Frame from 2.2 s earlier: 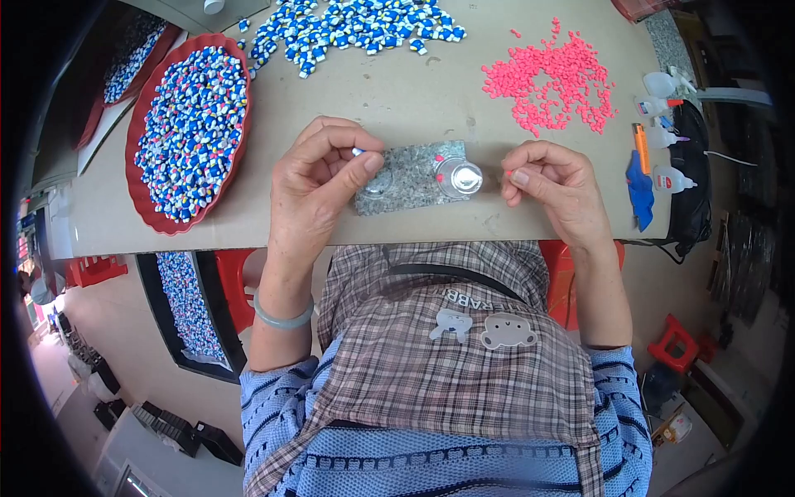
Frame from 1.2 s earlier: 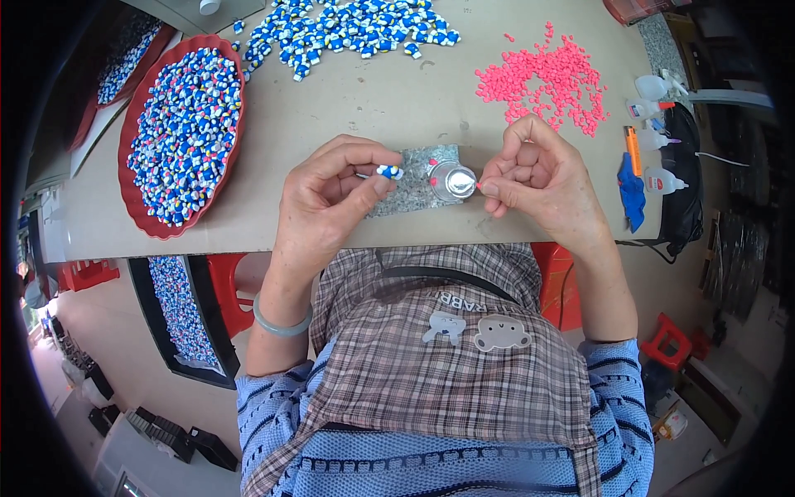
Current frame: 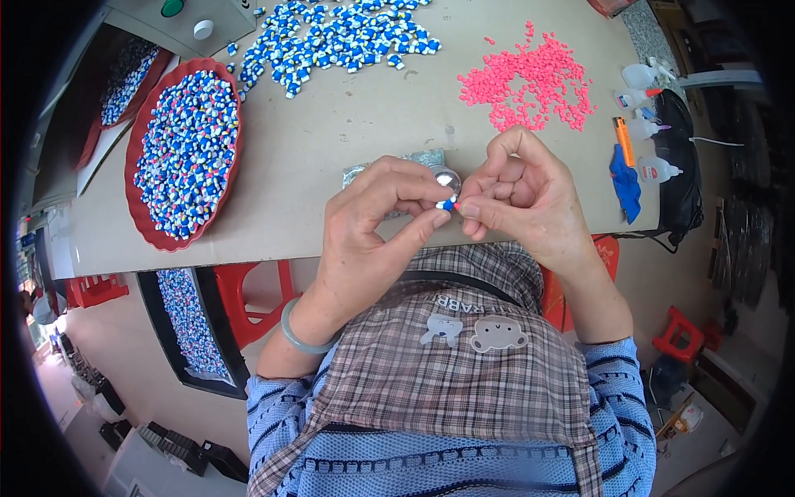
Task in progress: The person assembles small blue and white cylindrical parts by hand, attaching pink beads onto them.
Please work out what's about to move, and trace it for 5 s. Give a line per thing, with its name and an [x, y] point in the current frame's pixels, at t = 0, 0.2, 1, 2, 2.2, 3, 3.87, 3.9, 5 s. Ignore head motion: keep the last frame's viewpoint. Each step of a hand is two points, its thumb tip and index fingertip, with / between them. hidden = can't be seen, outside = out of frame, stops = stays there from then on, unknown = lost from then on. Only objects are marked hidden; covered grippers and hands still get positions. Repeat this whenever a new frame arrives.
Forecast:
blue and white cylindrical part: [446, 205] [449, 209] [277, 144] hidden hidden hidden hidden hidden hidden
blue and white cylindrical part: hidden hidden hidden [336, 100] [336, 100] [330, 104] [360, 140] [363, 143] [447, 194]
blue and white cylindrical part: hidden hidden hidden hidden hidden [305, 115] [329, 157] [330, 159] hidden
small pink bead: hidden hidden hidden hidden hidden [489, 181] [464, 187] [464, 187] hidden
left hand: [443, 212]/[445, 193] [442, 216]/[446, 199] [296, 138]/[300, 112] [318, 116]/[321, 86] [325, 115]/[327, 90] [351, 108]/[338, 97] [355, 147]/[367, 127] [359, 149]/[370, 128] [446, 204]/[459, 171]
right hand: [465, 203]/[490, 171] [465, 204]/[489, 175] [539, 151]/[539, 140] [520, 166]/[522, 162] [521, 169]/[526, 163] [494, 183]/[489, 174] [467, 184]/[487, 163] [466, 184]/[487, 163] [459, 187]/[486, 161]

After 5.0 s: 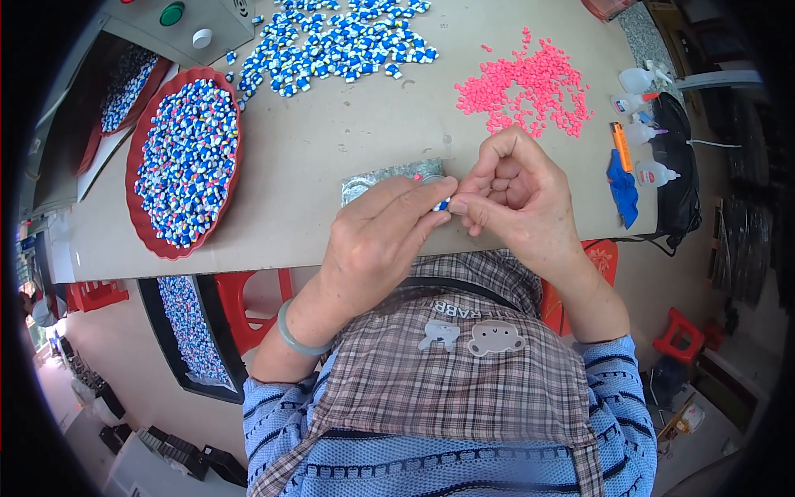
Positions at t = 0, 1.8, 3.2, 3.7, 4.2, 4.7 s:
blue and white cylindrical part: hidden hidden [358, 151] [359, 159] [379, 169] [385, 177]
small pink bead: hidden [515, 160] hidden hidden [476, 191] [458, 197]
left hand: [440, 215]/[452, 183] [420, 69]/[428, 57] [359, 157]/[366, 132] [369, 162]/[367, 149] [377, 174]/[381, 152] [381, 185]/[384, 160]
right hand: [452, 198]/[478, 172] [525, 163]/[525, 154] [486, 169]/[482, 164] [491, 177]/[485, 170] [479, 190]/[475, 179] [464, 199]/[479, 165]

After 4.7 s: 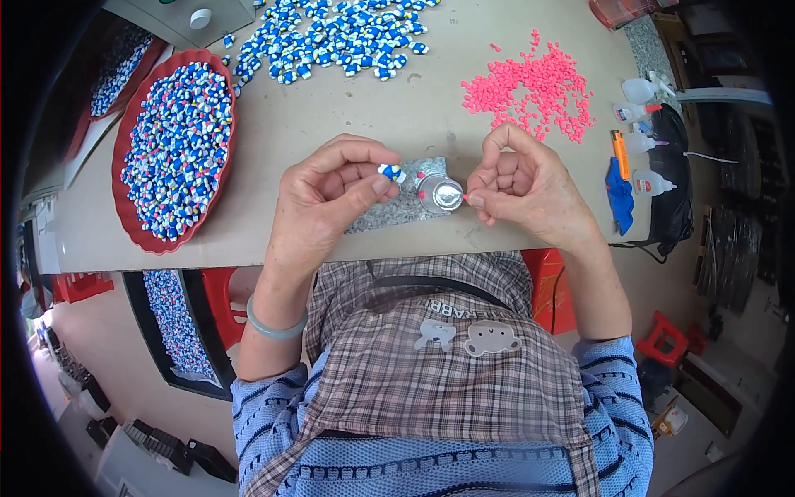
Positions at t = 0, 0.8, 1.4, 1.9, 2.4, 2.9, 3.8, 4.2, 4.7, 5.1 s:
blue and white cylindrical part: [391, 173] [439, 198] hidden hidden hidden hidden hidden hidden hidden hidden
blue and white cylindrical part: hidden hidden hidden hidden hidden hidden [373, 95] [375, 133] [380, 152] [385, 161]
left hand: [387, 181]/[391, 155] [433, 209]/[439, 190] [440, 207]/[446, 196] [158, 161]/[151, 140] [350, 103]/[363, 74] [356, 81]/[368, 57] [372, 102]/[384, 88] [374, 136]/[386, 121] [380, 163]/[384, 137] [381, 172]/[384, 146]
right hand: [470, 199]/[488, 166] [462, 200]/[488, 166] [461, 195]/[492, 172] [527, 150]/[527, 141] [518, 164]/[520, 154] [520, 173]/[527, 168] [490, 182]/[493, 172] [488, 181]/[483, 171] [474, 195]/[495, 170] [467, 196]/[492, 176]

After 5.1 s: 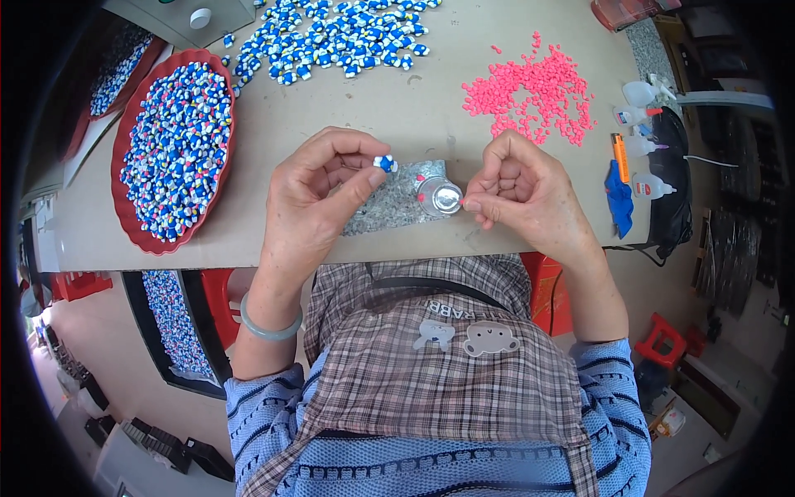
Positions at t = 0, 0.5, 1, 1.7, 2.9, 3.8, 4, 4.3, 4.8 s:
blue and white cylindrical part: [385, 164] [437, 195] [452, 211] hidden hidden hidden hidden hidden hidden
blue and white cylindrical part: hidden hidden hidden hidden [395, 116] [398, 164] [399, 168] [407, 174] [442, 195]
left hand: [381, 176]/[384, 149] [429, 207]/[434, 187] [438, 211]/[449, 198] [173, 150]/[168, 128] [395, 125]/[404, 108] [395, 176]/[403, 154] [396, 179]/[402, 154] [403, 184]/[407, 160] [434, 203]/[441, 186]
right hand: [467, 199]/[491, 180] [467, 204]/[498, 176] [463, 204]/[493, 184] [519, 152]/[520, 141] [502, 177]/[496, 171] [470, 198]/[480, 174] [468, 200]/[477, 174] [467, 205]/[475, 176] [475, 201]/[491, 170]

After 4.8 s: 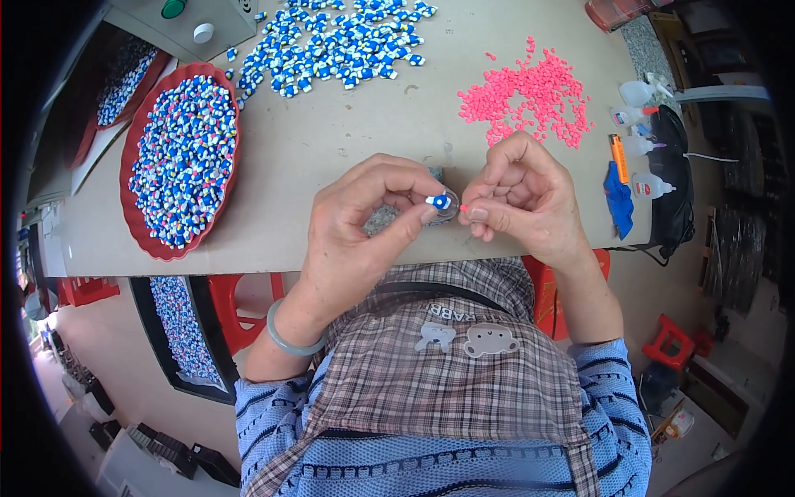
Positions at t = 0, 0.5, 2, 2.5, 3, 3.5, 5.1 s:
blue and white cylindrical part: [439, 200] [444, 201] [456, 210] [377, 188] hidden hidden hidden
left hand: [431, 208]/[437, 191] [439, 209]/[441, 195] [446, 217]/[458, 194] [382, 204]/[377, 173] [181, 171]/[170, 153] [404, 70]/[414, 54] [372, 177]/[380, 153]
right hand: [471, 205]/[485, 175] [472, 207]/[491, 176] [468, 205]/[496, 189] [551, 142]/[557, 140] [495, 152]/[504, 147] [499, 158]/[501, 152] [485, 201]/[484, 188]

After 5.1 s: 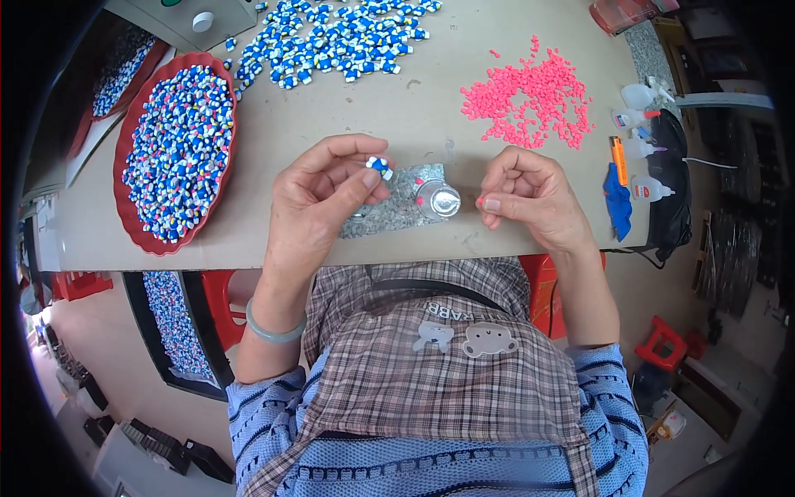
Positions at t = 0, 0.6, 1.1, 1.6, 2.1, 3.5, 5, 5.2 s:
blue and white cylindrical part: [379, 166] [384, 176] [401, 186] [442, 211] hidden hidden hidden hidden
small pink bead: [479, 203] [466, 208] [469, 209] [456, 210] hidden hidden hidden hidden
left hand: [371, 172]/[379, 148] [379, 186]/[384, 160] [398, 197]/[401, 169] [437, 216]/[443, 199] [428, 214]/[437, 202] [360, 84]/[369, 65] [377, 155]/[391, 133] [379, 162]/[397, 139]
right hand: [487, 200]/[486, 186] [470, 200]/[483, 184] [474, 202]/[493, 181] [463, 208]/[487, 181] [449, 204]/[476, 189] [523, 165]/[527, 165] [488, 190]/[481, 181] [486, 192]/[482, 175]

